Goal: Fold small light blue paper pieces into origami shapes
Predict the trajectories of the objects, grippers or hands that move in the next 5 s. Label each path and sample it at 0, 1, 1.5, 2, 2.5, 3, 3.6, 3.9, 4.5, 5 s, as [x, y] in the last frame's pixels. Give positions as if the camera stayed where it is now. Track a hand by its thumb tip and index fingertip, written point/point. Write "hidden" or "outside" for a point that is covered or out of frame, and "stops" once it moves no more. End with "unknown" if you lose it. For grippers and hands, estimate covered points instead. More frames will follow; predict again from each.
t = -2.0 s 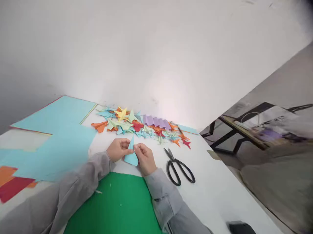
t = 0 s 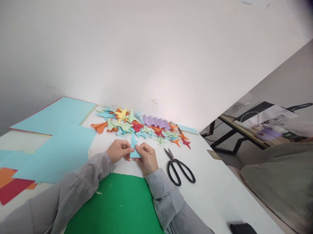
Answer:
small light blue folded paper: [134, 148] [133, 149] [135, 158] [137, 155] [139, 153] [136, 157] [130, 145] [131, 147] [131, 150] [131, 151]
left hand: [137, 152]/[131, 152] [135, 143]/[127, 151] [139, 151]/[129, 157] [138, 151]/[130, 157] [139, 150]/[130, 156] [138, 148]/[130, 154] [134, 144]/[129, 139] [134, 146]/[129, 143] [135, 147]/[132, 148] [136, 149]/[131, 150]
right hand: [136, 145]/[139, 152] [135, 146]/[138, 153] [135, 146]/[139, 156] [139, 142]/[143, 154] [141, 141]/[144, 152] [136, 144]/[141, 155] [134, 146]/[136, 150] [136, 145]/[135, 147] [136, 145]/[137, 150] [135, 146]/[136, 152]

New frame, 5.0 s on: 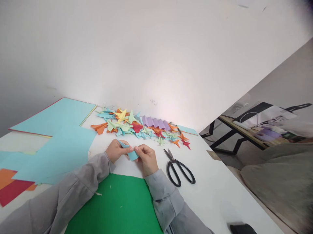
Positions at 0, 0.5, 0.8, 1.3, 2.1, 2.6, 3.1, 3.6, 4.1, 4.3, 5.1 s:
small light blue folded paper: [131, 152] [130, 151] [131, 151] [135, 151] [136, 149] [138, 146] [136, 144] [137, 147] [137, 144] [136, 145] [137, 150]
left hand: [136, 150]/[131, 150] [133, 144]/[131, 147] [133, 143]/[133, 146] [134, 147]/[132, 145] [128, 136]/[132, 143] [134, 146]/[131, 143] [133, 144]/[130, 142] [135, 149]/[131, 144] [134, 147]/[130, 142] [133, 148]/[130, 143] [134, 148]/[132, 146]
right hand: [135, 147]/[136, 153] [135, 146]/[137, 153] [131, 149]/[133, 153] [132, 149]/[133, 149] [135, 147]/[136, 148] [135, 147]/[134, 151] [134, 146]/[134, 152] [132, 148]/[134, 157] [135, 147]/[135, 147] [138, 144]/[135, 145] [144, 141]/[137, 143]

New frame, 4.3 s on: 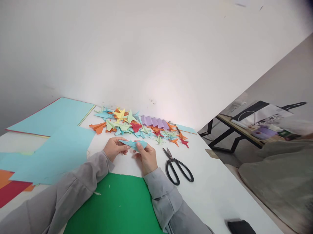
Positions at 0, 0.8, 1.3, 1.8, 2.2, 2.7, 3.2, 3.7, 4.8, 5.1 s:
right hand: [137, 143]/[134, 144] [143, 140]/[136, 143] [137, 145]/[134, 147] [132, 149]/[133, 148] [132, 149]/[133, 148] [134, 147]/[134, 149] [136, 145]/[137, 146] [137, 145]/[137, 145] [134, 146]/[144, 132] unknown

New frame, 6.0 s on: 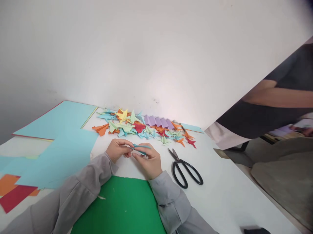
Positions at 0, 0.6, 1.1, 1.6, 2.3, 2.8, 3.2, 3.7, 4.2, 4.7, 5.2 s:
left hand: [133, 149]/[134, 147] [134, 150]/[137, 141] [136, 152]/[138, 148] [136, 150]/[134, 148] [137, 150]/[135, 147] [135, 150]/[135, 145] [135, 150]/[134, 147] [134, 151]/[135, 147] [133, 150]/[137, 147] [134, 147]/[135, 144] [132, 146]/[135, 145]
right hand: [134, 153]/[134, 150] [137, 150]/[137, 150] [136, 150]/[138, 150] [136, 150]/[138, 155] [136, 149]/[136, 149] [136, 149]/[136, 146] [136, 150]/[136, 147] [136, 150]/[136, 147] [139, 150]/[139, 147] stops

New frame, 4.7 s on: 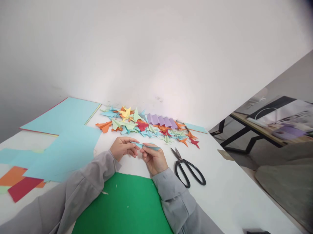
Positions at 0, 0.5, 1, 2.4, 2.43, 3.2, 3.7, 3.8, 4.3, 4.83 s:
small light blue folded paper: [146, 148] [146, 148] [147, 147] [145, 148] [145, 148] [141, 143] [142, 146] stops
right hand: [143, 146]/[143, 144] [143, 147]/[143, 143] [143, 146]/[143, 143] [139, 150]/[140, 143] [139, 150]/[140, 144] [149, 145]/[151, 134] [139, 149]/[148, 137] [139, 148]/[147, 137] [140, 148]/[146, 139] [142, 145]/[144, 141]

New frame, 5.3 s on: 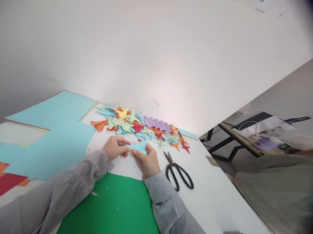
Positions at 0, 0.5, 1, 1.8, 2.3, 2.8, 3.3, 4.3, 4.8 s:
left hand: [135, 150]/[131, 145] [135, 148]/[131, 143] [136, 150]/[133, 144] [136, 148]/[133, 151] [134, 141]/[134, 149] [136, 144]/[132, 150] [134, 142]/[132, 146] [134, 144]/[132, 147] [131, 138]/[131, 145]

